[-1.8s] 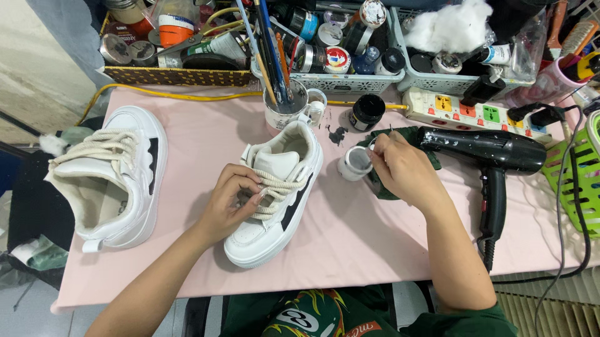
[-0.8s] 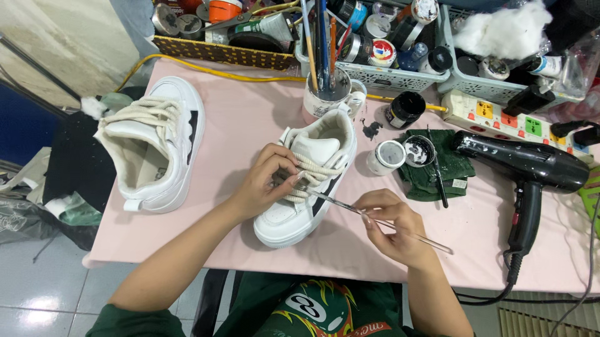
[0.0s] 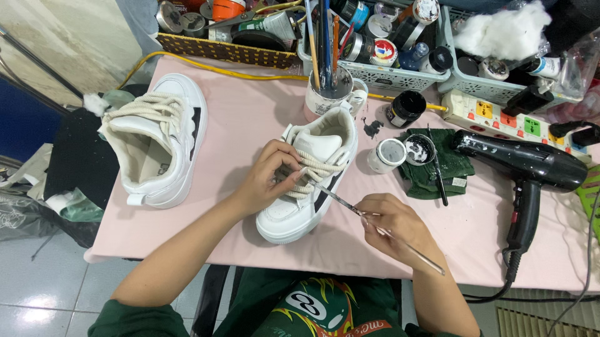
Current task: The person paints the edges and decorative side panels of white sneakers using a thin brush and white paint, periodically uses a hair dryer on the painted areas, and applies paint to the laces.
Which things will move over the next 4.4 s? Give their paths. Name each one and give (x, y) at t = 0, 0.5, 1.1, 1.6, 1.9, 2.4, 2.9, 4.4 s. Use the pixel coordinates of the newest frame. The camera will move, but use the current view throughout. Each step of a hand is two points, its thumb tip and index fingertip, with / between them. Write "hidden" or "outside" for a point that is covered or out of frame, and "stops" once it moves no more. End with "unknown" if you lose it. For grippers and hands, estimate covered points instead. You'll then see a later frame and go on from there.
thin silver paintbrush: (377, 227) (399, 214) (448, 227) (434, 228) (404, 229) (375, 238) (379, 234) (422, 224)
left hand: (300, 177)/(296, 170) (299, 178)/(295, 171) (301, 201)/(312, 181) (305, 193)/(309, 177) (297, 184)/(296, 168) stops
right hand: (365, 223)/(373, 220) (385, 205)/(397, 201) (447, 217)/(455, 218) (432, 219)/(441, 219) (400, 222)/(409, 222) (360, 226)/(369, 224) (362, 222)/(366, 226) (417, 221)/(429, 216)

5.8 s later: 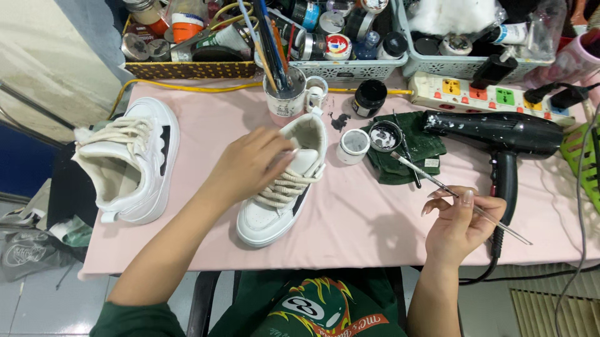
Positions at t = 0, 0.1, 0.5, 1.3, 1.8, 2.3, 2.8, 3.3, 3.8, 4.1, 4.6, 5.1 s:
white sneaker with black side panel: (283, 183) (283, 184) (282, 181) (275, 177) (270, 177) (264, 175) (263, 171) (267, 174) (245, 171) (263, 164) (270, 176) (273, 177)
thin silver paintbrush: (460, 198) (460, 198) (473, 194) (384, 126) (378, 142) (311, 155) (379, 166) (476, 193) (387, 135) (402, 123) (388, 196) (377, 187)
left hand: (292, 162)/(287, 153) (312, 153)/(303, 145) (327, 158)/(301, 163) (261, 132)/(272, 143) (253, 135)/(265, 144) (249, 134)/(261, 143) (234, 132)/(248, 137) (225, 209)/(230, 189) (246, 220)/(224, 197) (289, 218)/(285, 195) (295, 232)/(289, 204) (298, 235)/(287, 207)
right hand: (469, 196)/(474, 201) (467, 196)/(472, 201) (472, 188)/(482, 186) (375, 130)/(379, 125) (369, 129)/(378, 136) (291, 157)/(300, 158) (408, 150)/(423, 149) (476, 185)/(480, 188) (363, 136)/(368, 131) (387, 119)/(393, 123) (380, 190)/(400, 185) (367, 184)/(386, 178)

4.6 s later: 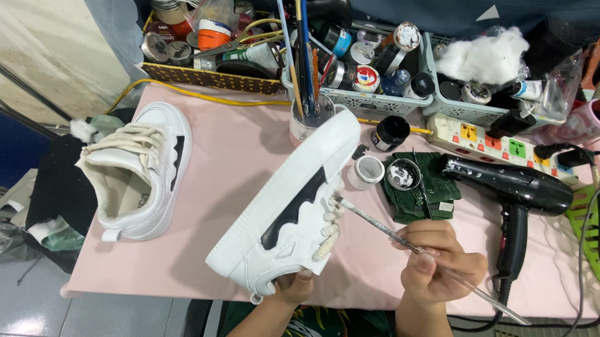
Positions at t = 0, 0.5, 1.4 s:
thin silver paintbrush: (431, 260) (420, 249) (436, 256)
right hand: (424, 253)/(444, 249) (410, 244)/(430, 240) (436, 249)/(453, 248)

